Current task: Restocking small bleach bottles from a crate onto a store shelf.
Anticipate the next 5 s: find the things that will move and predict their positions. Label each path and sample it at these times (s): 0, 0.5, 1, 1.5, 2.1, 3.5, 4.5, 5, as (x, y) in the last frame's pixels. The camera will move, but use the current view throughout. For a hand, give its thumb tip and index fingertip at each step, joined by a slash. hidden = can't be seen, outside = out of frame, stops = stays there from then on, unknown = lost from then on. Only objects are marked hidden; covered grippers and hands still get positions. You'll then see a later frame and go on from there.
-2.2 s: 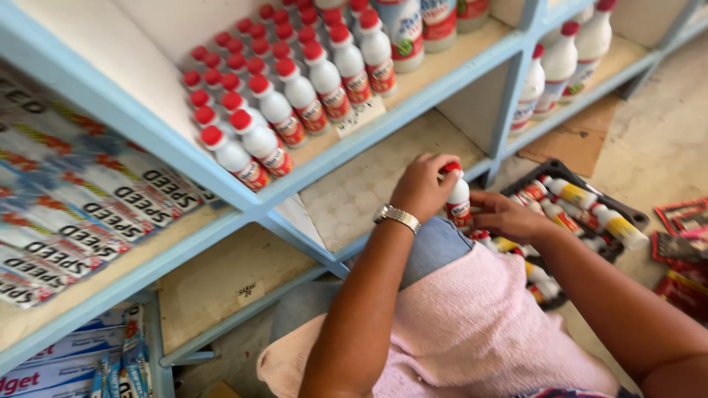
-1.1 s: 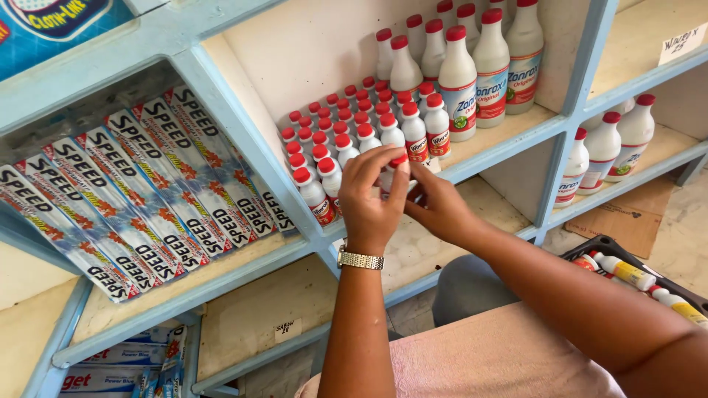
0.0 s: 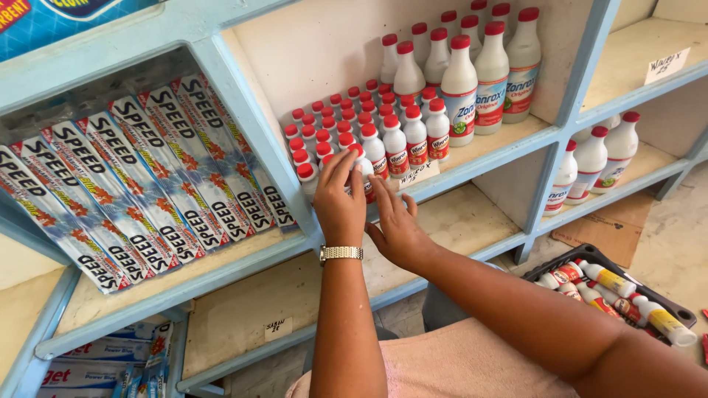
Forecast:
small white bleach bottle with red cap: hidden hidden hidden hidden hidden hidden (506, 215) (424, 186)
left hand: (357, 168)/(355, 151) (354, 170)/(360, 149) (435, 182)/(440, 171) (471, 247)/(466, 243) (479, 253)/(473, 245) (486, 256)/(479, 247) (507, 203)/(495, 193) (423, 183)/(416, 172)
right hand: (368, 227)/(375, 178) (371, 230)/(374, 176) (442, 179)/(450, 159) (510, 228)/(509, 218) (520, 341)/(529, 319) (528, 334)/(536, 324) (532, 234)/(528, 216) (448, 217)/(449, 192)

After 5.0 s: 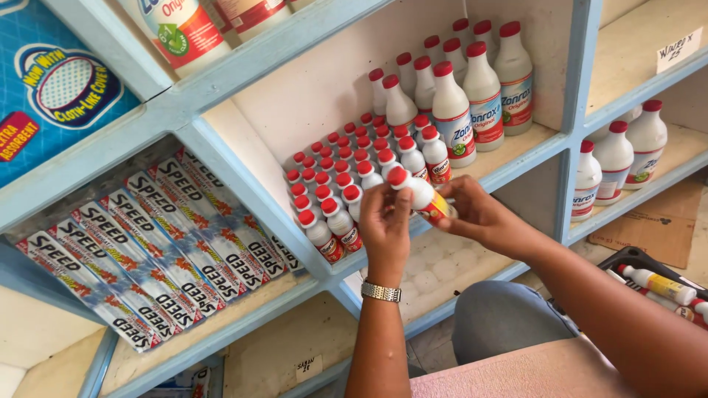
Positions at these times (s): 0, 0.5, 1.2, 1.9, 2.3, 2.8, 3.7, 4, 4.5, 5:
small white bleach bottle with red cap: (418, 195) (375, 180) (380, 192) (376, 194) (368, 182) stops
small white bleach bottle with red cap: hidden hidden hidden hidden hidden (564, 359) (533, 285) (500, 257) (493, 243) (451, 173)
left hand: (408, 193)/(402, 183) (371, 184)/(352, 175) (381, 190)/(363, 186) (382, 190)/(353, 170) (463, 208)/(464, 192) (472, 259)/(481, 242) (483, 257)/(485, 238) (488, 236)/(487, 221) (486, 225)/(476, 214) (442, 187)/(435, 170)
right hand: (440, 223)/(440, 198) (387, 200)/(385, 170) (396, 212)/(391, 177) (394, 205)/(397, 171) (464, 178)/(472, 150) (579, 365)/(563, 345) (533, 289)/(523, 280) (513, 268)/(491, 260) (504, 266)/(500, 245) (463, 189)/(459, 158)

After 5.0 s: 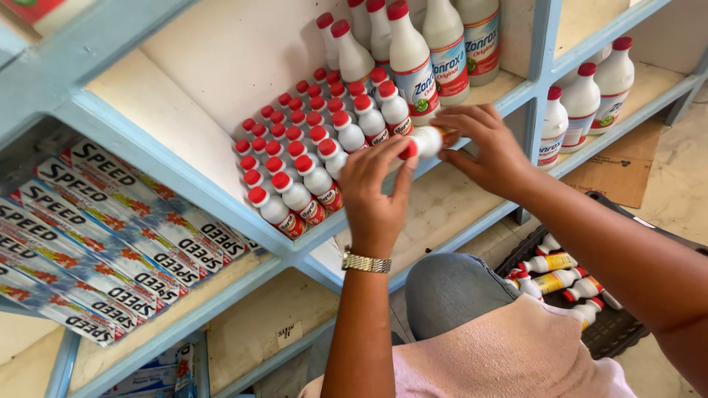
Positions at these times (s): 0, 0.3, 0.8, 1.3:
small white bleach bottle with red cap: (427, 142) (376, 146) (363, 152) (368, 150)
left hand: (417, 160)/(407, 141) (374, 152)/(360, 141) (366, 151)/(358, 144) (354, 157)/(355, 127)
right hand: (441, 158)/(435, 123) (389, 163)/(380, 125) (375, 180)/(376, 145) (372, 167)/(378, 145)

